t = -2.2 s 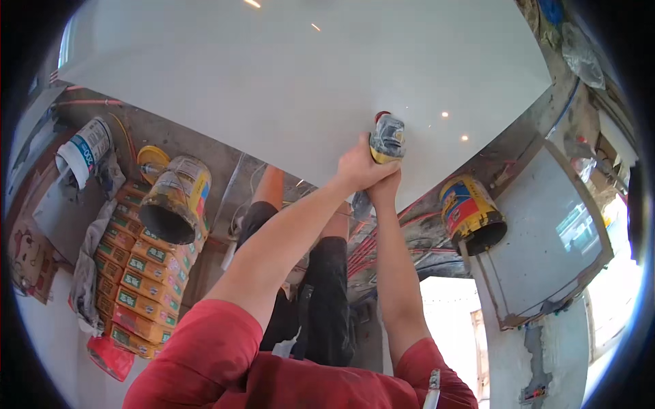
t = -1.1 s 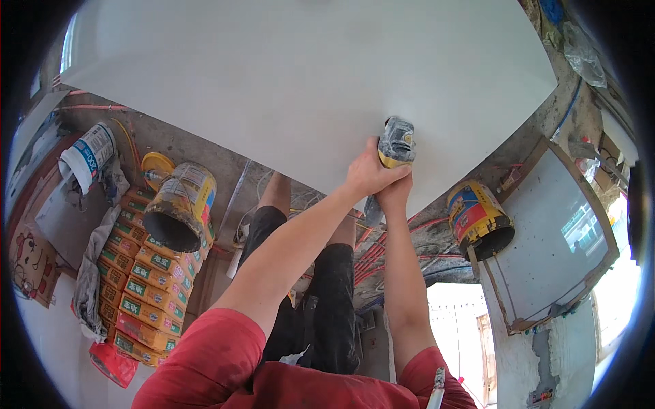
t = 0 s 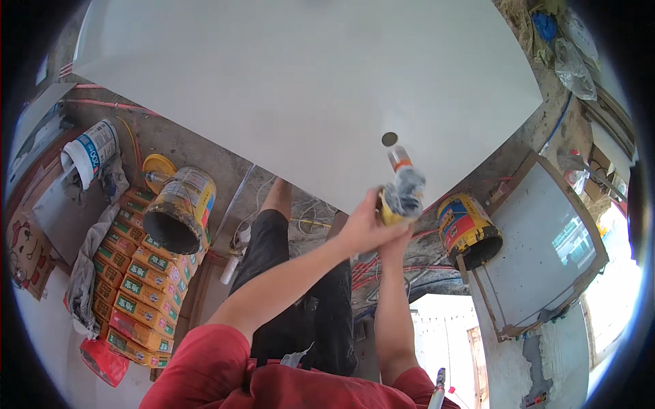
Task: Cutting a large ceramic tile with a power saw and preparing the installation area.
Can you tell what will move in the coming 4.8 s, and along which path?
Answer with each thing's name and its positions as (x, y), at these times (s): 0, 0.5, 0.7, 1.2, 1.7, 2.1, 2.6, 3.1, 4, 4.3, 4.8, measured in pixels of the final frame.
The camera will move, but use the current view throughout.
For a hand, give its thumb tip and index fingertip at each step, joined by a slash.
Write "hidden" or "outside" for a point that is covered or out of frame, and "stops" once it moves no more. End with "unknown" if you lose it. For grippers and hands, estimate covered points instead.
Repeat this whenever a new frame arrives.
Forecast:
yellow angle grinder with hole bit: (396, 204) (440, 291) (440, 311) (325, 329) (227, 247) (239, 237) (254, 237) (257, 237) (265, 238) stops
long metal ruler: hidden (252, 150) (252, 150) (252, 150) (252, 150) (266, 162) (307, 156) (253, 149) (274, 189) (272, 190) (269, 192)
left hand: (403, 227)/(384, 190) (374, 307)/(391, 293) (382, 323)/(398, 311) (323, 349)/(320, 316) (247, 268)/(249, 263) (257, 254)/(259, 250) (269, 252)/(272, 251) (272, 252)/(274, 251) stops
right hand: (378, 214)/(390, 203) (439, 280)/(449, 268) (443, 296)/(452, 284) (336, 320)/(349, 299) (261, 213)/(266, 211) (246, 181)/(249, 174) (276, 173)/(281, 171) (245, 179)/(241, 173) (273, 195)/(278, 193) unknown

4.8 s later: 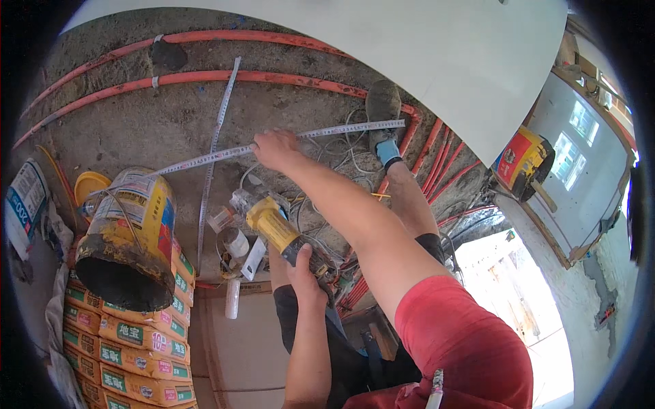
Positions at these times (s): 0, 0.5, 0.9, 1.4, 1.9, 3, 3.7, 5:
yellow angle grinder with hole bit: (272, 224) (267, 230) (215, 208) (150, 137) (161, 137) (174, 141) (174, 141) hidden
long metal ruler: (250, 149) (245, 145) (158, 86) (141, 68) (141, 68) (141, 68) (141, 68) hidden
yellow and gray handheld tile saw: (239, 249) (239, 249) (239, 249) (239, 249) (239, 249) (239, 249) (257, 248) (614, 206)
left hand: (307, 248)/(304, 243) (304, 250)/(302, 246) (266, 221)/(261, 223) (181, 134)/(182, 143) (196, 128)/(192, 143) (356, 325)/(335, 319) (349, 335)/(334, 329) unknown
right hand: (255, 147)/(261, 146) (255, 145)/(262, 145) (181, 91)/(191, 66) (426, 322)/(432, 291) (427, 305)/(434, 276) (265, 277)/(244, 261) (255, 278)/(256, 263) (615, 233)/(616, 229)

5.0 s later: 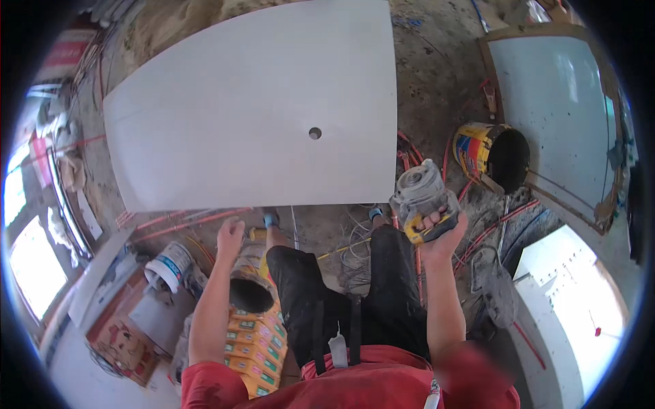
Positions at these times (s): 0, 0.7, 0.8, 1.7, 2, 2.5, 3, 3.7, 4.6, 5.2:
left hand: (242, 226)/(238, 221) (296, 99)/(267, 96) (306, 113)/(275, 111) (296, 136)/(267, 134) (293, 134)/(263, 133) (291, 132)/(261, 131) (292, 132)/(262, 132) (296, 133)/(264, 133) (296, 134)/(265, 134) (296, 132)/(261, 130)
right hand: (464, 212)/(444, 213) (431, 223)/(427, 221) (425, 225)/(429, 227) (417, 223)/(422, 225) (419, 220)/(422, 220) (418, 216)/(421, 216) stops

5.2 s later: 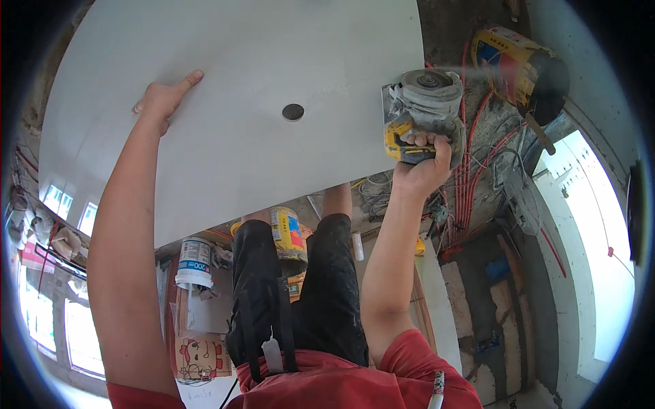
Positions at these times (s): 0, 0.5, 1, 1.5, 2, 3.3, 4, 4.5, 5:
left hand: (202, 76)/(166, 97) (205, 73)/(172, 99) (202, 73)/(166, 96) (198, 75)/(162, 98) (202, 71)/(167, 96) (208, 67)/(172, 90) (218, 62)/(175, 86) (226, 56)/(188, 79) (231, 53)/(187, 76)

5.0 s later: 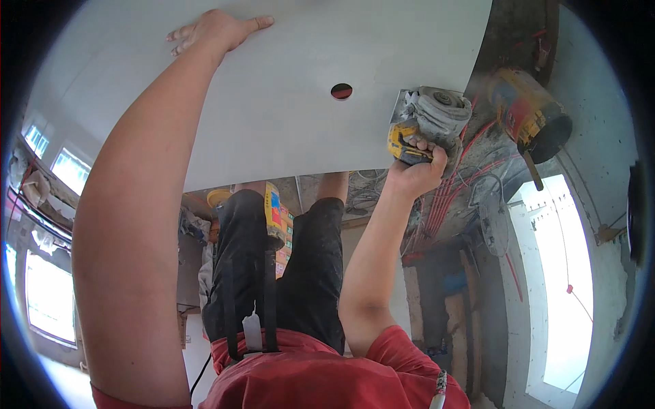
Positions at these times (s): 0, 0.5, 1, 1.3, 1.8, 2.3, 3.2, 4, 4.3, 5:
yellow and gray handheld tile saw: (427, 125) (426, 123) (427, 124) (427, 123) (426, 121) (411, 106) (426, 122) (429, 123) (424, 119) (396, 101)
left hand: (270, 26)/(216, 36) (279, 25)/(227, 36) (286, 21)/(232, 32) (286, 20)/(231, 34) (294, 16)/(240, 32) (228, 12)/(192, 10) (311, 17)/(235, 6) (317, 14)/(249, 2) (310, 14)/(241, 4) outside
right hand: (438, 148)/(431, 153) (438, 147)/(432, 153) (435, 146)/(432, 150) (435, 146)/(434, 150) (434, 145)/(433, 148) (422, 131)/(422, 134) (436, 144)/(432, 149) (435, 143)/(432, 149) (433, 143)/(430, 148) (413, 124)/(406, 129)

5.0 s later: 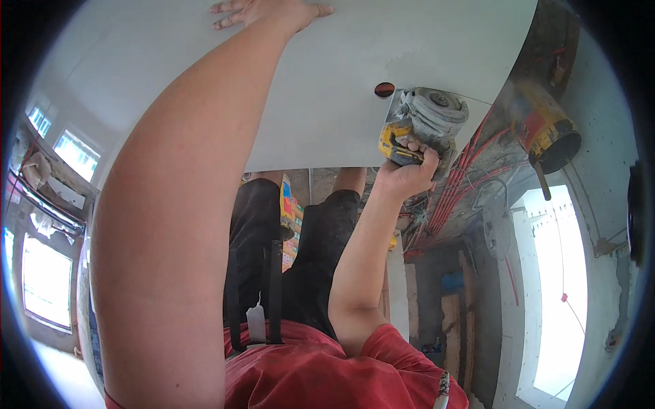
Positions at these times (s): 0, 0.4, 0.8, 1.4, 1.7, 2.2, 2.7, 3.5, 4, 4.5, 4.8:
yellow and gray handheld tile saw: (422, 128) (445, 148) stops
left hand: outside (372, 37)/(312, 29) (374, 36)/(312, 12) (378, 35)/(314, 10) (381, 36)/(317, 11) (390, 33)/(323, 10) (392, 36)/(327, 5) (377, 32)/(313, 14) (390, 34)/(328, 12) stops
right hand: (434, 152)/(427, 156) (452, 171)/(448, 174) (454, 172)/(447, 175) (454, 171)/(447, 175) (450, 170)/(453, 171) stops

